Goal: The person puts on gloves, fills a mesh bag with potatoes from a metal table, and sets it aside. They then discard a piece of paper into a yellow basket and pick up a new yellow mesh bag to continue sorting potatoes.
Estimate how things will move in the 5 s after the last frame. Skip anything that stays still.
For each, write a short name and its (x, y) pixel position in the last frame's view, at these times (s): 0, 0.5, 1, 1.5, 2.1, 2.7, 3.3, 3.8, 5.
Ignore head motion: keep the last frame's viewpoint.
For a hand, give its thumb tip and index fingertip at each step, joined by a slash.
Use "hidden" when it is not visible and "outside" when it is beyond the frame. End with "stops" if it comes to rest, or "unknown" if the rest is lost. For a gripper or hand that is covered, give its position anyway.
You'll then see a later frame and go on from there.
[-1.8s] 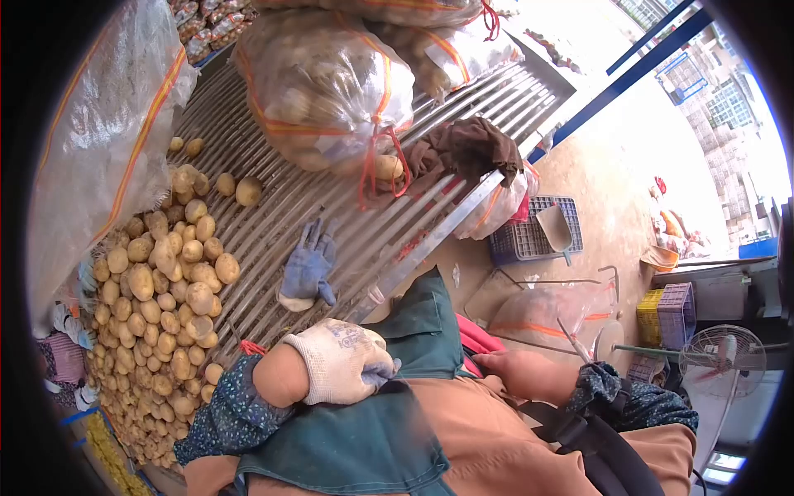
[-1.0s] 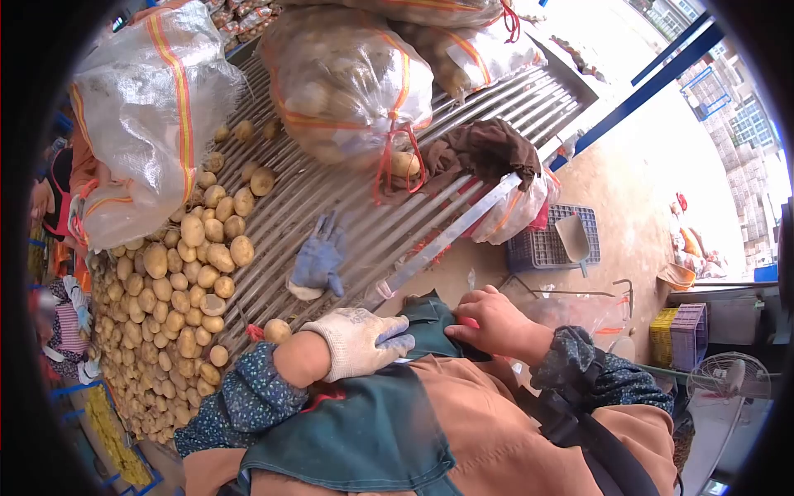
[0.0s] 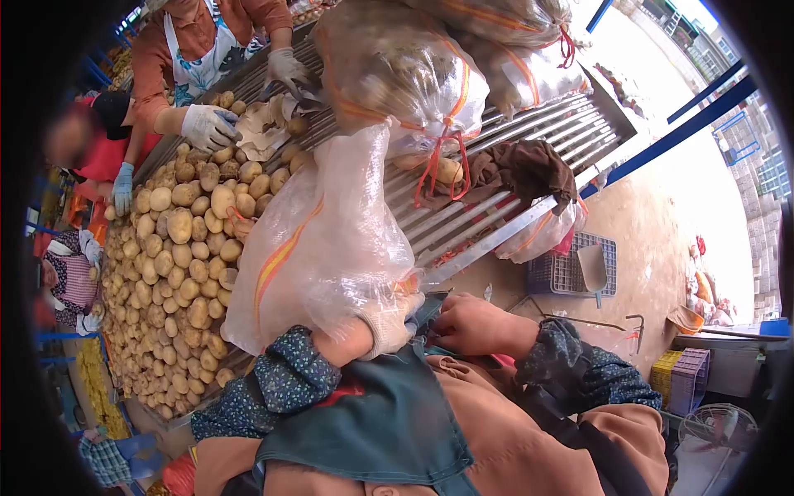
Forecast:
empty clear sack with orange stripes: (325, 248) (325, 248) (325, 248) (325, 248) (325, 248) (308, 230) (222, 222) stops
blue and white work glove: hidden hidden hidden hidden hidden hidden (344, 250) (336, 241) (316, 250)
left hand: (413, 326)/(415, 298) (428, 340)/(444, 312) (438, 341)/(445, 318) (432, 336)/(443, 328) (424, 334)/(439, 326) (388, 263)/(380, 196) (263, 317)/(238, 288) (336, 281)/(332, 247) (328, 294)/(318, 287)
right hand: (436, 341)/(436, 332) (448, 339)/(446, 334) (472, 338)/(472, 329) (458, 316)/(458, 306) (525, 376)/(526, 366) (457, 262)/(456, 241) (365, 273)/(379, 263) (353, 225)/(352, 226) (326, 269)/(307, 251)

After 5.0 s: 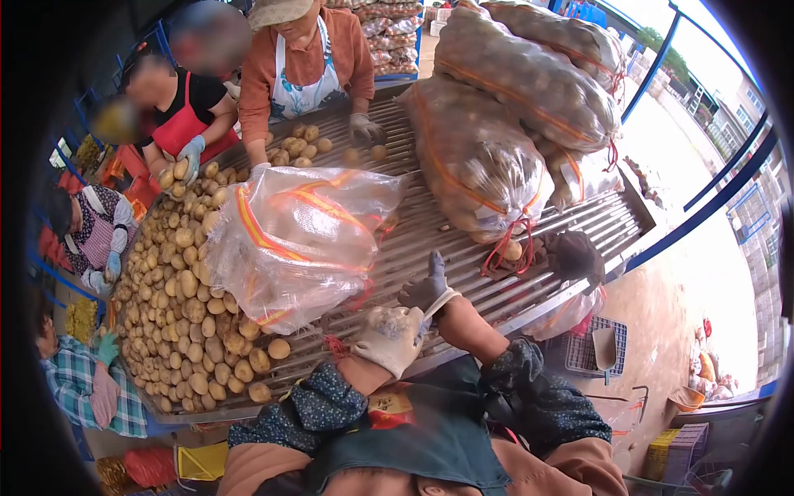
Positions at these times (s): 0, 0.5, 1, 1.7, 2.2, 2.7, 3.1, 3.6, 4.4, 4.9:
blue and white work glove: (428, 289) (488, 305) (485, 303) (443, 306) (421, 303) (390, 304) (383, 299) (401, 307) (409, 280) (425, 288)
left hand: (422, 329)/(414, 321) (501, 348)/(489, 345) (494, 372)/(478, 367) (458, 368)/(442, 356) (439, 375)/(420, 367) (415, 375)/(406, 369) (401, 374)/(395, 370) (350, 285)/(345, 269) (418, 345)/(401, 299) (397, 348)/(403, 333)
right hand: (426, 308)/(410, 290) (498, 291)/(480, 283) (462, 294)/(464, 275) (413, 302)/(396, 282) (447, 260)/(393, 265) (362, 297)/(347, 272) (384, 255)/(351, 249) (354, 304)/(363, 261) (384, 257)/(388, 249) (385, 287)/(399, 262)

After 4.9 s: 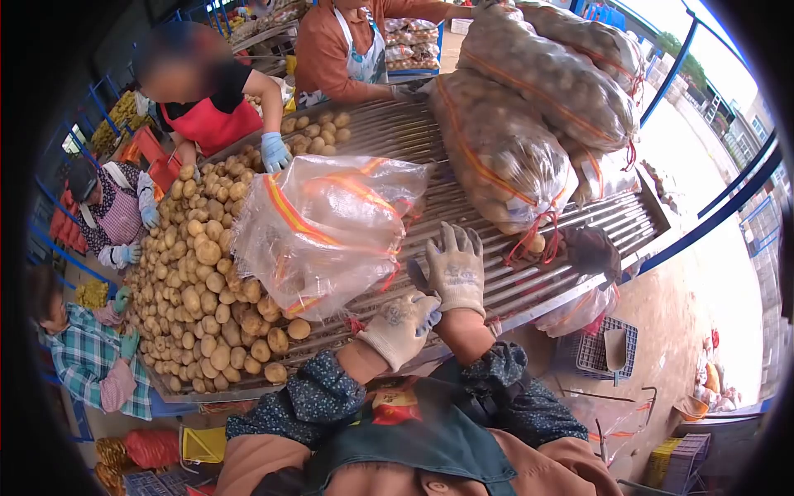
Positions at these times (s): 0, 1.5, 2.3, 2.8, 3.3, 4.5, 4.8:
empty clear sack with orange stripes: (325, 232) (325, 232) (325, 232) (292, 244) (293, 231) (350, 284) (490, 348)
blue and white work glove: (455, 269) (487, 295) (467, 306) hidden hidden hidden hidden
left hand: (427, 326)/(434, 310) (485, 366)/(474, 357) (481, 381)/(478, 372) (406, 360)/(407, 350) (298, 299)/(268, 243) (341, 312)/(343, 273) (486, 401)/(502, 372)
right hand: (416, 267)/(431, 243) (508, 259)/(483, 237) (456, 269)/(434, 268) (370, 260)/(365, 236) (305, 292)/(308, 275) (371, 351)/(388, 303) (471, 433)/(486, 392)

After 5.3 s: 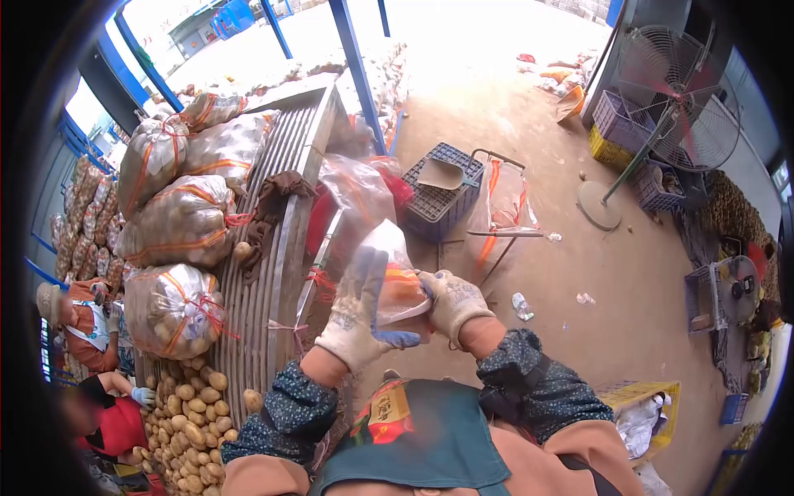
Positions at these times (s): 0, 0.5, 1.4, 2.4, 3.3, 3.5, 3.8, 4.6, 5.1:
empty clear sack with orange stripes: (391, 279) (381, 230) (499, 175) hidden hidden hidden hidden hidden hidden
left hand: (399, 312)/(379, 251) (379, 242)/(382, 216) (372, 168)/(364, 148) (292, 242)/(269, 238) (283, 301)/(265, 298) (255, 424)/(248, 427) (278, 465)/(272, 468) outside (281, 483)/(282, 484)
right hand: (425, 308)/(419, 277) (434, 218)/(434, 216) (511, 185)/(510, 183) (487, 239)/(491, 235) (400, 197)/(410, 204) (307, 285)/(303, 282) (245, 413)/(244, 409) (258, 427)/(243, 416) (242, 429)/(244, 425)

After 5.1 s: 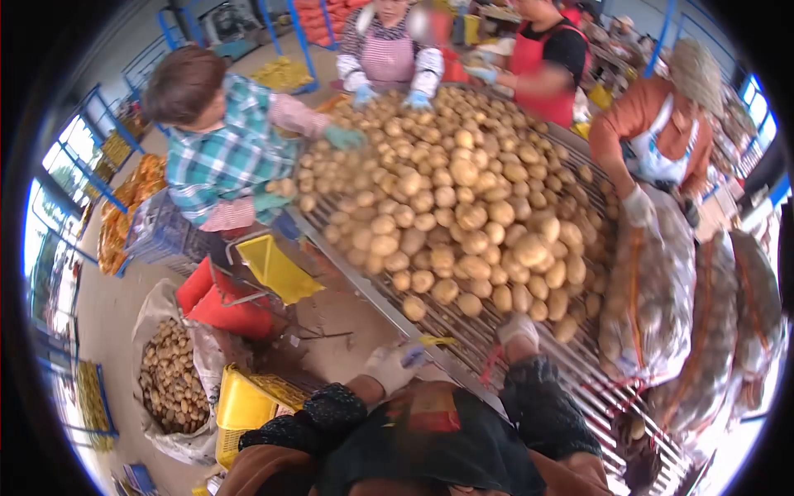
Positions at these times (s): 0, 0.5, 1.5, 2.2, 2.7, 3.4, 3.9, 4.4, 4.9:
small knife: hidden hidden (681, 431) (699, 323) (677, 255) (665, 264) (674, 250) (678, 271) (677, 280)
left hand: (423, 361)/(420, 347) (448, 357)/(449, 342) (629, 312)/(633, 302) (653, 250)/(668, 243) (653, 249)/(663, 246) (645, 244)/(648, 248) (645, 250)/(653, 251) (640, 253)/(644, 256) (643, 265)/(645, 267)
right hand: (504, 325)/(505, 323) (522, 333)/(515, 332) (670, 441)/(674, 429) (697, 338)/(698, 325) (681, 266)/(679, 263) (670, 274)/(669, 274) (678, 259)/(676, 260) (683, 279)/(680, 281) (683, 293)/(678, 290)

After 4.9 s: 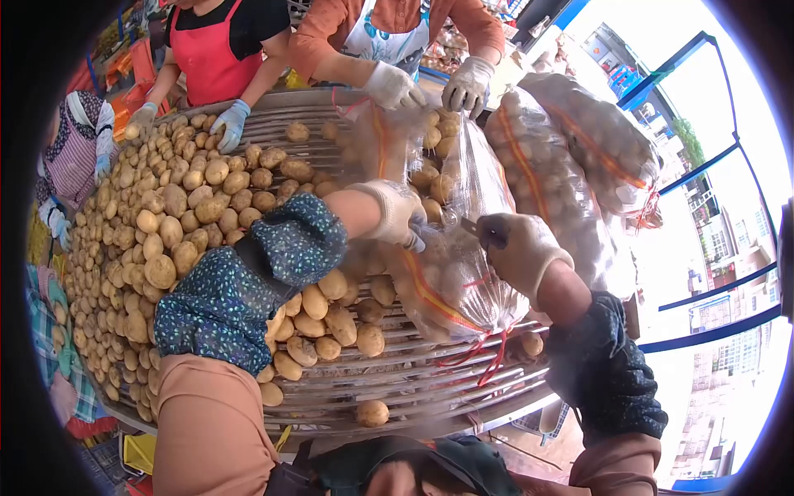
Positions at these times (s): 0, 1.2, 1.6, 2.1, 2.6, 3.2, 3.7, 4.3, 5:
small knife: (471, 227) (446, 263) (476, 290) (524, 346) hidden hidden hidden hidden hidden
round potato: hidden hidden hidden hidden hidden hidden (267, 319) (215, 295) (278, 426)
large potato: hidden hidden hidden hidden hidden hidden hidden (312, 301) (313, 373)
left hand: (410, 226)/(417, 222) (402, 271)/(407, 269) (407, 293)/(408, 289) (420, 302)/(415, 291) (426, 299)/(417, 293) (454, 338)/(449, 322) (303, 329)/(290, 312) (202, 293)/(210, 268) (265, 406)/(285, 369)
right hand: (491, 241)/(481, 238) (466, 272)/(451, 265) (498, 303)/(487, 289) (538, 359)/(526, 349) (530, 378)/(547, 359) (512, 321)/(514, 303) (410, 371)/(404, 353) (309, 327)/(320, 284) (324, 377)/(302, 346)

